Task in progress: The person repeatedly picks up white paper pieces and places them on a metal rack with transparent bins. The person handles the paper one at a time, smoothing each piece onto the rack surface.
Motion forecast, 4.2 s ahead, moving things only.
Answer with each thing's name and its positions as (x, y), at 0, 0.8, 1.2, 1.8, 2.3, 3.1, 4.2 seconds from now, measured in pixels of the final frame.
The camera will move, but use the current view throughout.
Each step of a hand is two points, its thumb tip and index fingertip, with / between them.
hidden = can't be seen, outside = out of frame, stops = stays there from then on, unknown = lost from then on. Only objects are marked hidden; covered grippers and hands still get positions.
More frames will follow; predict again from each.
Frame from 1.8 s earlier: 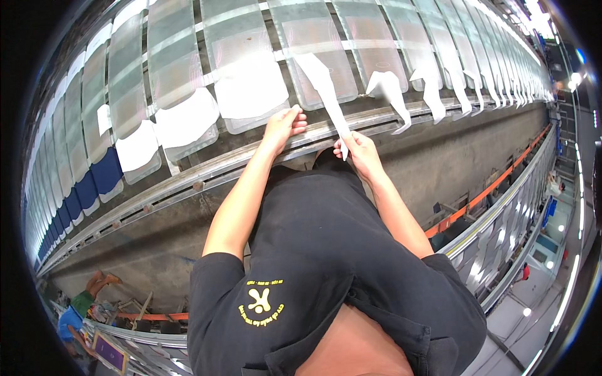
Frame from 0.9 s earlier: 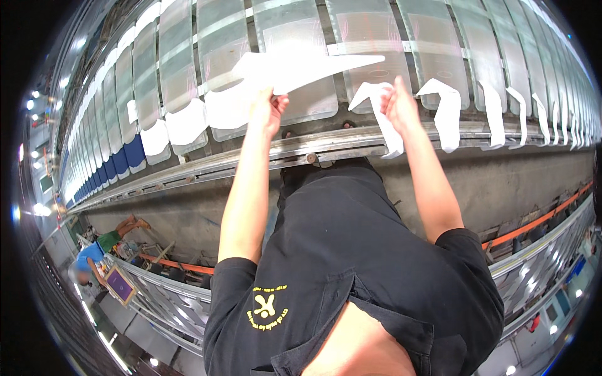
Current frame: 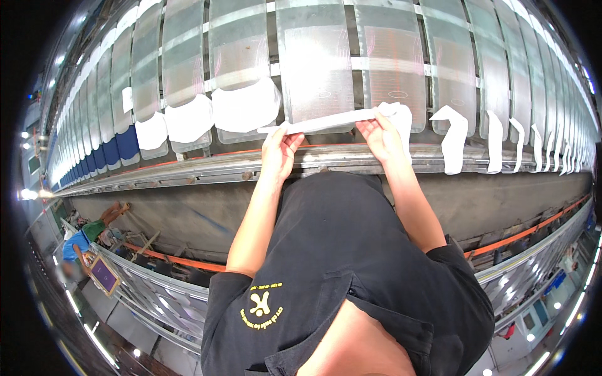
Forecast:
white fabric piece: (329, 120) (313, 49) (314, 54) (274, 27) (314, 64) (316, 57) (324, 84)
left hand: (282, 126)/(288, 125) (265, 61)/(269, 63) (266, 65)/(249, 63) (254, 31)/(249, 25) (272, 84)/(266, 79) (306, 24)/(308, 19) (272, 82)/(262, 82)
right hand: (378, 109)/(373, 109) (364, 50)/(361, 54) (368, 49)/(377, 50) (375, 20)/(371, 15) (367, 71)/(365, 72) (339, 51)/(328, 49) (381, 75)/(389, 67)

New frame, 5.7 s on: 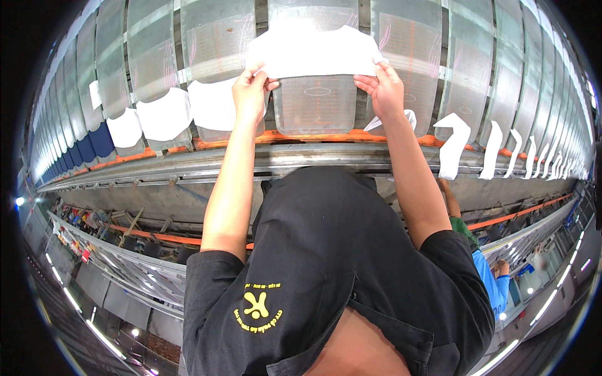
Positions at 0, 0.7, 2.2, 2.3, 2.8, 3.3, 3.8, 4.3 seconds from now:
white fabric piece: (315, 53) (319, 70) (316, 88) (316, 89) (316, 94) (317, 97) stops
left hand: (266, 71)/(264, 64) (266, 91)/(261, 79) (270, 108)/(261, 97) (270, 111)/(263, 99) (270, 114)/(262, 103) (270, 118)/(262, 107) stops
right hand: (378, 66)/(371, 61) (376, 84)/(373, 77) (373, 102)/(371, 97) (372, 104)/(371, 99) (370, 110)/(369, 107) stops

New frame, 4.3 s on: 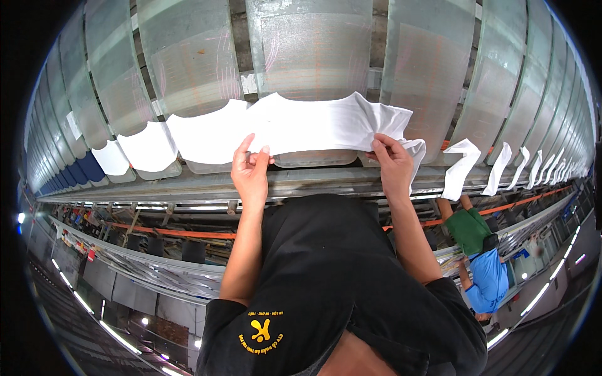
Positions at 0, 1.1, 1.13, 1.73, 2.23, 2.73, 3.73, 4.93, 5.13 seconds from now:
left hand: (266, 149)/(253, 136) (275, 147)/(252, 124) (286, 146)/(262, 122) (334, 125)/(310, 90) (372, 134)/(359, 97) (277, 110)/(249, 89) (306, 138)/(299, 132) (303, 158)/(303, 151) (318, 157)/(314, 134)
right hand: (377, 142)/(375, 136) (371, 129)/(370, 119) (372, 129)/(371, 119) (375, 130)/(373, 120) (386, 145)/(392, 128) (347, 108)/(355, 90) (323, 139)/(329, 134) (334, 150)/(329, 146) (344, 165)/(340, 159)

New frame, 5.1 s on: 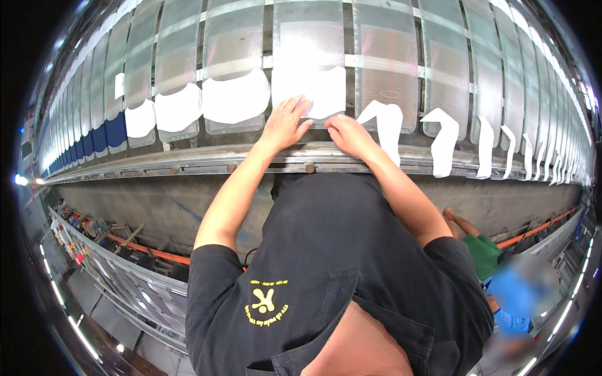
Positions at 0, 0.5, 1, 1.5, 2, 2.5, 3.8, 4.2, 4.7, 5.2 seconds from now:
white fabric piece: (309, 91) (307, 94) (306, 94) (322, 89) stops
white fabric piece: (388, 122) (388, 122) (389, 123) (384, 125) (392, 128) (413, 84) (393, 109) (393, 104) (387, 116) hidden
left hand: (311, 123)/(308, 104) (323, 103)/(308, 78) (352, 131)/(340, 100) (362, 124)/(359, 122) (392, 140)/(391, 139) (368, 102)/(368, 101) (363, 105)/(367, 106) (362, 100)/(365, 102) (353, 100)/(344, 98) outside
right hand: (332, 130)/(329, 127) (366, 166)/(363, 163) (386, 162)/(387, 157) (403, 126)/(404, 121) (414, 110)/(406, 111) (446, 88)/(440, 85) (432, 109)/(429, 110) (434, 104)/(431, 103) (436, 110)/(430, 103) (492, 3)/outside

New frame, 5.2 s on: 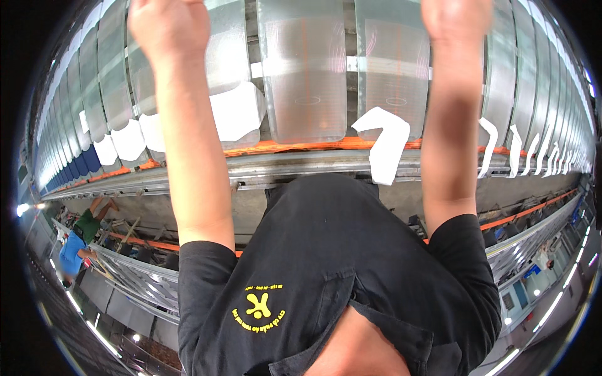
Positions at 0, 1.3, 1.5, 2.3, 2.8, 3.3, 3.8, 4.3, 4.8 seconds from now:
white fabric piece: hidden (294, 7) (296, 18) (302, 55) (304, 64) (304, 74) (304, 80) (306, 84) (307, 90)
left hand: outside (218, 3)/outside outside (252, 74)/(245, 66) (252, 85)/(245, 77) (253, 93)/(245, 86) (255, 101)/(248, 93) (257, 107)/(250, 99) (260, 112)/(252, 105)
right hand: outside outside outside (363, 63)/(363, 60) (362, 76)/(363, 71) (361, 88)/(360, 83) (362, 93)/(362, 89) (367, 96)/(365, 93) (366, 104)/(366, 100)

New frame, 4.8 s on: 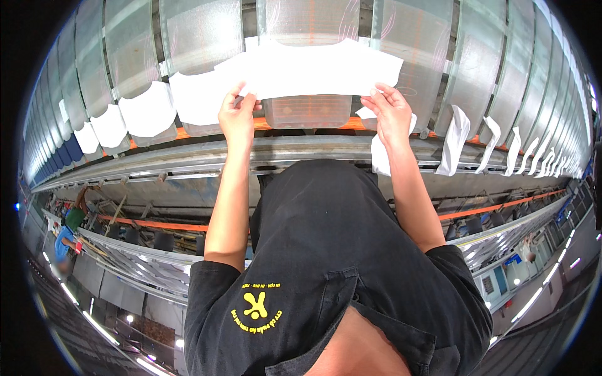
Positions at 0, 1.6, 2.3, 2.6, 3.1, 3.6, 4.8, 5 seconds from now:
white fabric piece: (309, 70) (310, 82) (311, 83) (310, 83) (310, 83) (310, 83) (304, 83) (304, 82)
right hand: (374, 91)/(375, 86) (370, 104)/(370, 99) (369, 105)/(369, 99) (368, 105)/(369, 99) (368, 105)/(368, 99) (368, 105)/(368, 99) (374, 107)/(374, 100) (379, 101)/(383, 89)

